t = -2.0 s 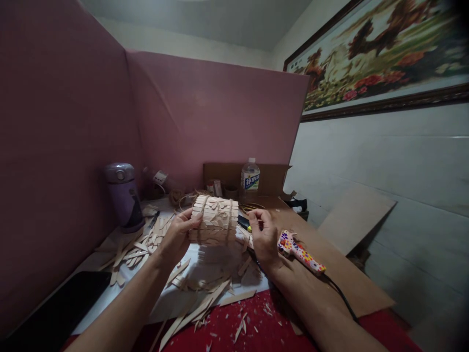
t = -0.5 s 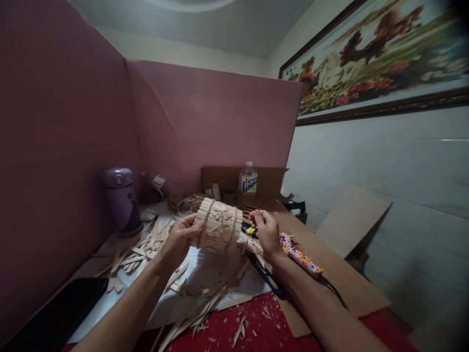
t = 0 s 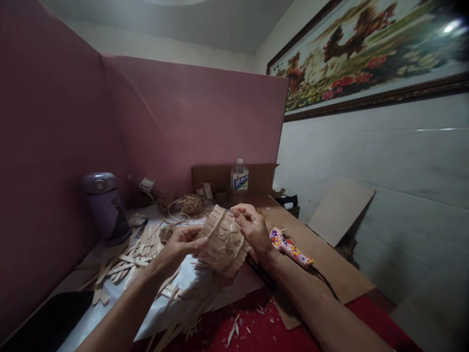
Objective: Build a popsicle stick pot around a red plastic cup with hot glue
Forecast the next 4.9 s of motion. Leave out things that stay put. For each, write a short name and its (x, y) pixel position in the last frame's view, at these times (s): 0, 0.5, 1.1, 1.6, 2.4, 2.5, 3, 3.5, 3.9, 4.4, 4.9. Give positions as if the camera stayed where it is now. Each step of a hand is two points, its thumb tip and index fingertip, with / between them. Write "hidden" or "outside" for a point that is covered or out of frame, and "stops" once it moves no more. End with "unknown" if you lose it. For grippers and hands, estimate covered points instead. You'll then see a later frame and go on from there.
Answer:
popsicle stick pot with red cup inside: (222, 242) (227, 241) (201, 222) (211, 230) (224, 221) (222, 222) (226, 222) (217, 230) stops
left hand: (210, 240)/(219, 231) (214, 243)/(220, 239) (182, 216)/(187, 209) (227, 222)/(226, 221) (215, 245)/(209, 209) (217, 246)/(211, 211) (209, 237)/(197, 211) (204, 233)/(187, 202) (202, 231)/(190, 205) (206, 235)/(192, 206) (203, 234)/(193, 208)
right hand: (235, 210)/(231, 213) (249, 202)/(246, 205) (255, 202)/(254, 206) (242, 213)/(211, 222) (242, 213)/(219, 215) (243, 214)/(220, 216) (237, 218)/(226, 211) (227, 228)/(212, 224) (226, 231)/(215, 225) stops

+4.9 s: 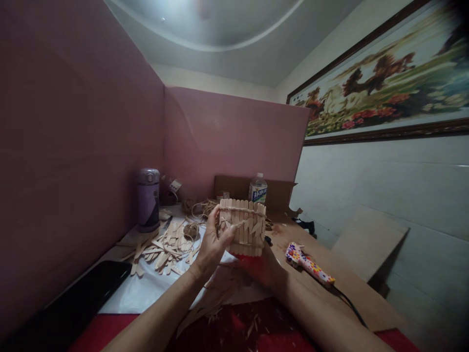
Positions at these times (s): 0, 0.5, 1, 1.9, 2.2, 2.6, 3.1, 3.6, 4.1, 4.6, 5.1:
popsicle stick pot with red cup inside: (243, 227) (241, 227) (226, 233) stops
left hand: (234, 224)/(223, 203) (229, 220)/(221, 199) (229, 225)/(220, 228) (227, 231)/(224, 213) (224, 228)/(222, 213) (225, 227)/(223, 214) (225, 228)/(224, 215) (227, 227)/(226, 216) (230, 228)/(228, 217) (231, 232)/(230, 219) (229, 233)/(229, 218)
right hand: (248, 231)/(238, 223) (248, 230)/(235, 227) (255, 218)/(243, 225) (229, 248)/(237, 217) (229, 248)/(237, 217) (230, 248)/(237, 217) (229, 248)/(236, 217) (232, 251)/(230, 233) (230, 253)/(228, 236) (234, 249)/(229, 234) (246, 244)/(235, 232)

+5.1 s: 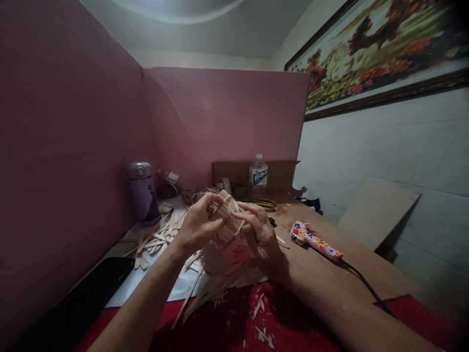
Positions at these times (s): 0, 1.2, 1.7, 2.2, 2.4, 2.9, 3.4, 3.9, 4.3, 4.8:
right hand: (244, 228)/(232, 217) (236, 233)/(228, 223) (238, 233)/(228, 224) (244, 234)/(230, 224) (250, 231)/(233, 222) (241, 231)/(231, 224) (233, 234)/(229, 225) (233, 236)/(230, 225) (234, 235)/(230, 223) (238, 237)/(229, 224)

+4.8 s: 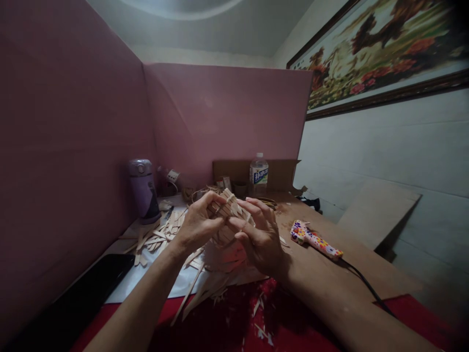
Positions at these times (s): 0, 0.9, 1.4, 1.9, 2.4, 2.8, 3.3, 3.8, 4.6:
left hand: (229, 219)/(228, 206) (232, 215)/(228, 206) (233, 215)/(230, 206) (238, 215)/(235, 209) (240, 218)/(236, 210) unknown
right hand: (238, 235)/(230, 222) (235, 234)/(232, 225) (237, 228)/(232, 225) (240, 223)/(233, 224) (242, 223)/(237, 219) (242, 224)/(236, 222) (244, 223)/(239, 220) (242, 222)/(235, 220) (244, 223)/(235, 220)

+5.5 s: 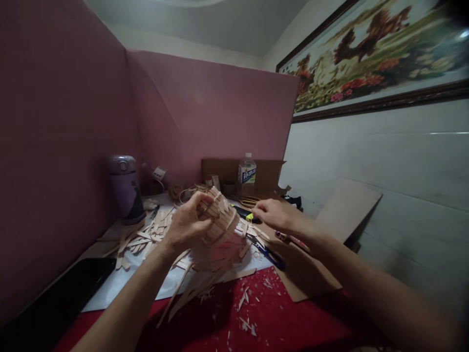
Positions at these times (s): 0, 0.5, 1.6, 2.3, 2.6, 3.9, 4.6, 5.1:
floral patterned hot glue gun: (291, 240) (290, 232) (228, 184) (223, 186) (224, 188) (228, 192) stops
right hand: (254, 210)/(258, 219) (290, 242)/(289, 232) (236, 211)/(249, 220) (232, 213)/(239, 219) (233, 214)/(239, 222) (237, 215)/(242, 225) (236, 214)/(241, 225) (238, 213)/(249, 226)

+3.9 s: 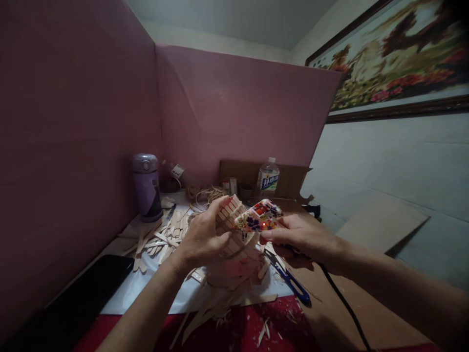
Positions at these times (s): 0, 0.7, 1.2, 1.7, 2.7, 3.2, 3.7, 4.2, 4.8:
floral patterned hot glue gun: (265, 216) (266, 217) (269, 215) (272, 213) (312, 255) (310, 252) (308, 248) stops
left hand: (227, 234)/(232, 199) (227, 234)/(233, 199) (228, 233)/(232, 199) (229, 233)/(231, 199) (226, 223)/(221, 195) stops
right hand: (264, 234)/(266, 244) (263, 233)/(265, 244) (266, 232)/(277, 249) (265, 228)/(285, 246) (316, 260)/(307, 246) (285, 251)/(283, 256) (262, 240)/(262, 246) (249, 225)/(245, 228) (243, 226)/(239, 228)

